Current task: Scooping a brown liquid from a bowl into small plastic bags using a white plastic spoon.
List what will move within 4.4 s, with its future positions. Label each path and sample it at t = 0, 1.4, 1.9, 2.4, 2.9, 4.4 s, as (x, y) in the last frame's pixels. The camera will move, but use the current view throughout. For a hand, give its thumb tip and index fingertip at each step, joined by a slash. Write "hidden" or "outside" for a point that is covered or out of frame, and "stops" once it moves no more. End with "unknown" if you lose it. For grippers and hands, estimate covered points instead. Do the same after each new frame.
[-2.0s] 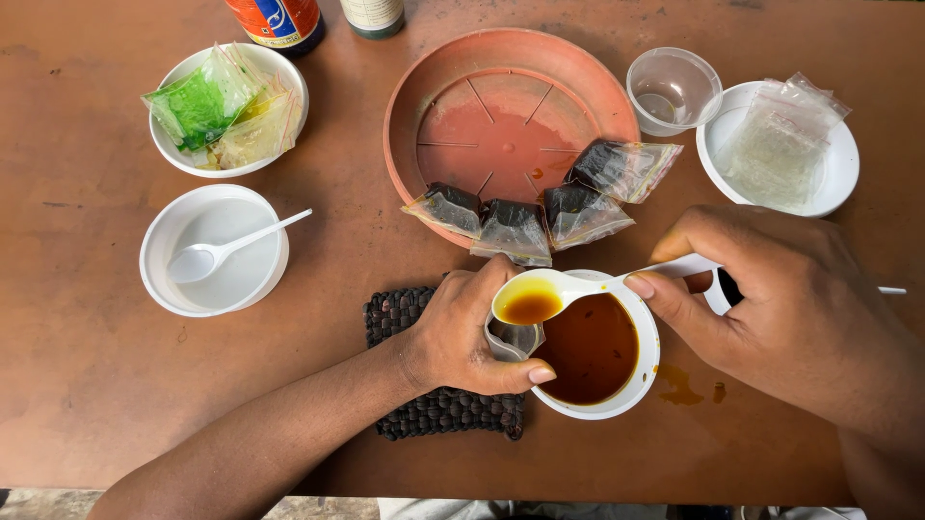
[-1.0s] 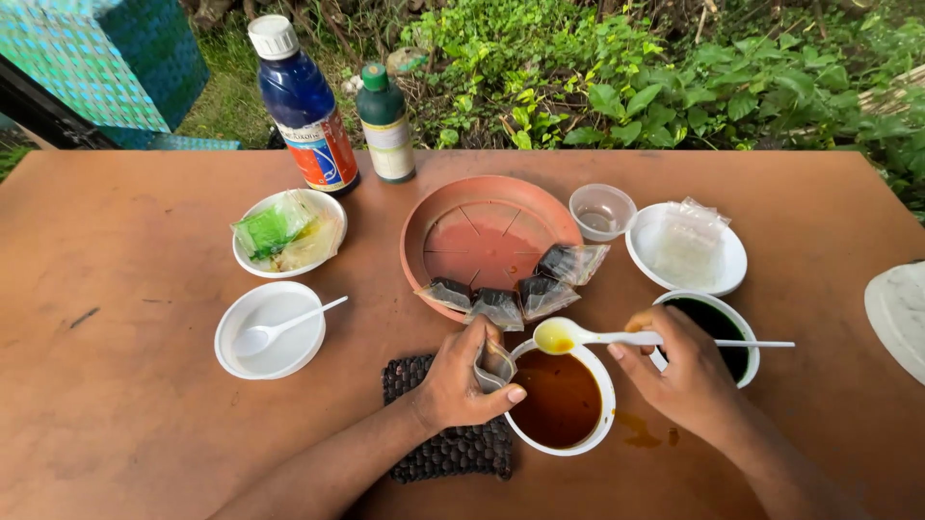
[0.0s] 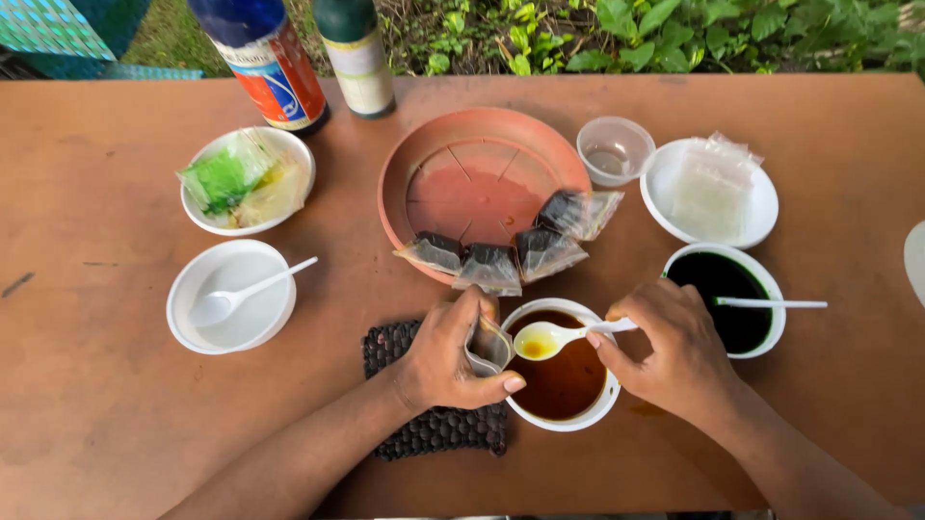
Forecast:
white plastic spoon: (574, 334) (569, 323) (575, 321) (578, 301) (554, 319) (603, 307)
right hand: (594, 339)/(612, 324) (592, 328)/(610, 319) (597, 325)/(617, 315) (607, 298)/(634, 296) (580, 320)/(608, 316) (615, 300)/(649, 300)

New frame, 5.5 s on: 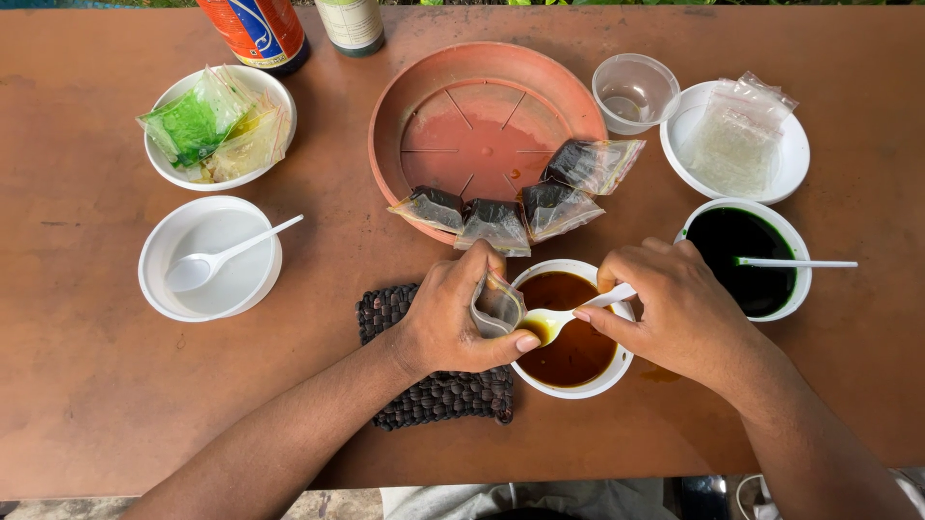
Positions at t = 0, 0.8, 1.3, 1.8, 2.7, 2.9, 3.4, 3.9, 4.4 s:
white plastic spoon: (572, 313) (580, 326) (601, 281) (600, 267) (562, 289) (563, 294) (574, 291) (590, 294) (571, 314)
right hand: (582, 314)/(612, 295) (591, 324)/(613, 306) (617, 275)/(651, 270) (621, 270)/(651, 261) (612, 295)/(618, 285) (610, 297)/(621, 288) (622, 290)/(632, 282) (610, 279)/(634, 281) (590, 302)/(609, 297)

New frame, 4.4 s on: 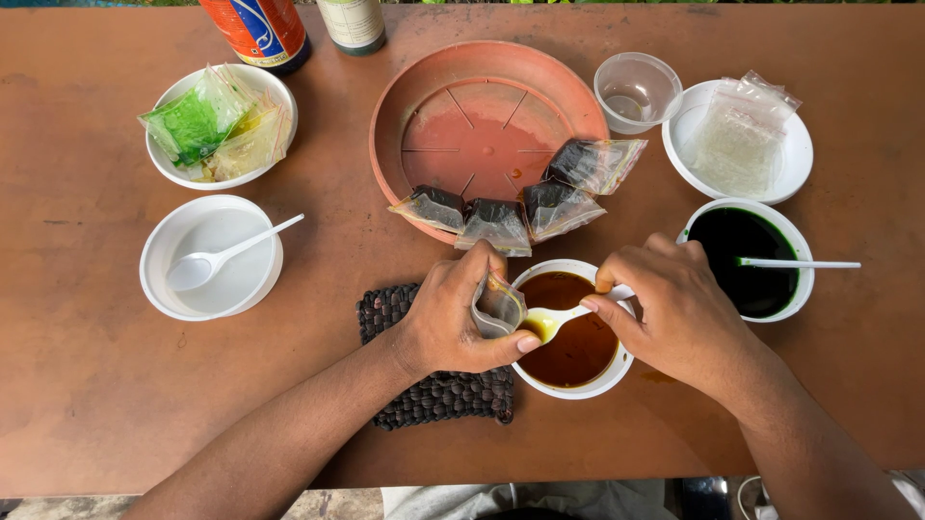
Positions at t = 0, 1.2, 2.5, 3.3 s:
white plastic spoon: (572, 313) (582, 319) (579, 254) (622, 274)
right hand: (592, 302)/(611, 296) (602, 301)/(621, 301) (611, 233)/(648, 231) (645, 259)/(670, 255)

